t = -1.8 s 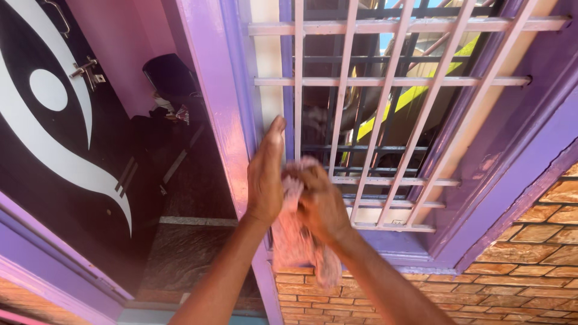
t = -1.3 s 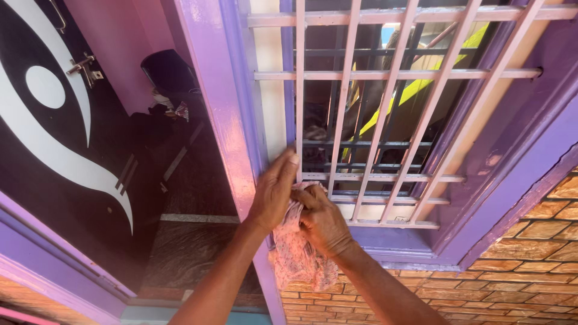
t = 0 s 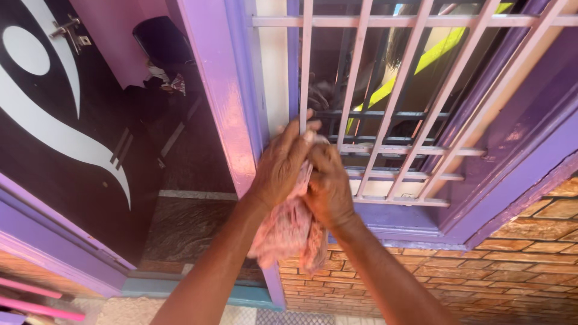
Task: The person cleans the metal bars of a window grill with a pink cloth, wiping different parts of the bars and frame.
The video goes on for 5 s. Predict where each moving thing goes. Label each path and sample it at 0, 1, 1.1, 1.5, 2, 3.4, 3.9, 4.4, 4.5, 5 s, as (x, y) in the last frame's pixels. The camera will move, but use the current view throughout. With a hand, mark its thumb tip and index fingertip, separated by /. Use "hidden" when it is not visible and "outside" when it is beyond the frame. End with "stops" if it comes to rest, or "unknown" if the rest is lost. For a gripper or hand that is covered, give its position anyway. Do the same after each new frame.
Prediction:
pink patterned cloth: (287, 224) (296, 240) (288, 242) (326, 185) (337, 209) (346, 237) (367, 250) (370, 236) (353, 232) (360, 259)
left hand: (308, 134)/(311, 117) (300, 142)/(295, 116) (298, 140)/(291, 117) (319, 145)/(307, 106) (309, 157)/(310, 135) (344, 163)/(338, 155) (349, 163)/(343, 159) (341, 168)/(342, 158) stops
right hand: (299, 178)/(300, 167) (304, 197)/(298, 183) (301, 214)/(297, 210) (323, 157)/(328, 141) (336, 181)/(336, 160) (379, 181)/(382, 188) (390, 193)/(387, 188) (371, 179)/(369, 175) (370, 177)/(368, 164) (390, 190)/(390, 189)

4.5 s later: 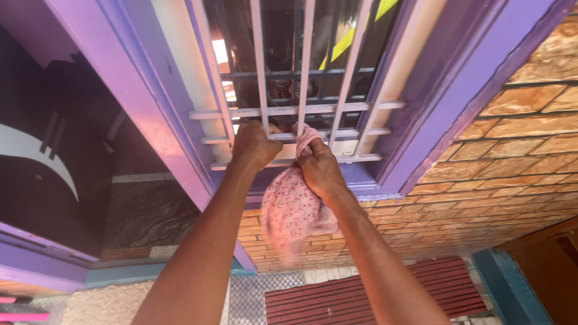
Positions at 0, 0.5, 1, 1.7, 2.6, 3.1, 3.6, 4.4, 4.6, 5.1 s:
pink patterned cloth: (294, 203) (304, 226) (326, 212) (329, 216) (300, 208) (300, 223) (313, 243) (310, 225) (287, 212) (303, 225)
left hand: (278, 144)/(282, 134) (280, 146)/(282, 137) (272, 149)/(286, 137) (267, 146)/(284, 130) (264, 150)/(281, 137) (262, 153)/(277, 137) (265, 156)/(279, 132) (238, 153)/(228, 126) (244, 156)/(237, 130) (241, 162)/(236, 141)
right hand: (305, 151)/(304, 139) (326, 161)/(328, 160) (321, 153)/(325, 148) (335, 161)/(338, 159) (301, 159)/(303, 148) (321, 164)/(307, 139) (310, 181)/(308, 170) (317, 170)/(317, 162) (282, 156)/(282, 146) (312, 171)/(302, 144)

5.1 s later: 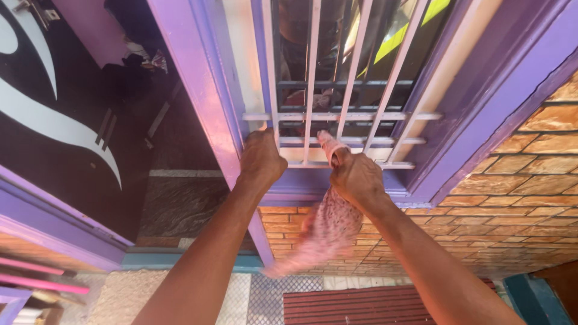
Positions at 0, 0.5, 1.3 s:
pink patterned cloth: (328, 221) (315, 208) (301, 219)
left hand: (274, 158)/(271, 138) (274, 158)/(283, 136) (252, 157)/(255, 121)
right hand: (340, 170)/(331, 145) (310, 154)/(308, 136) (305, 161)/(304, 148)

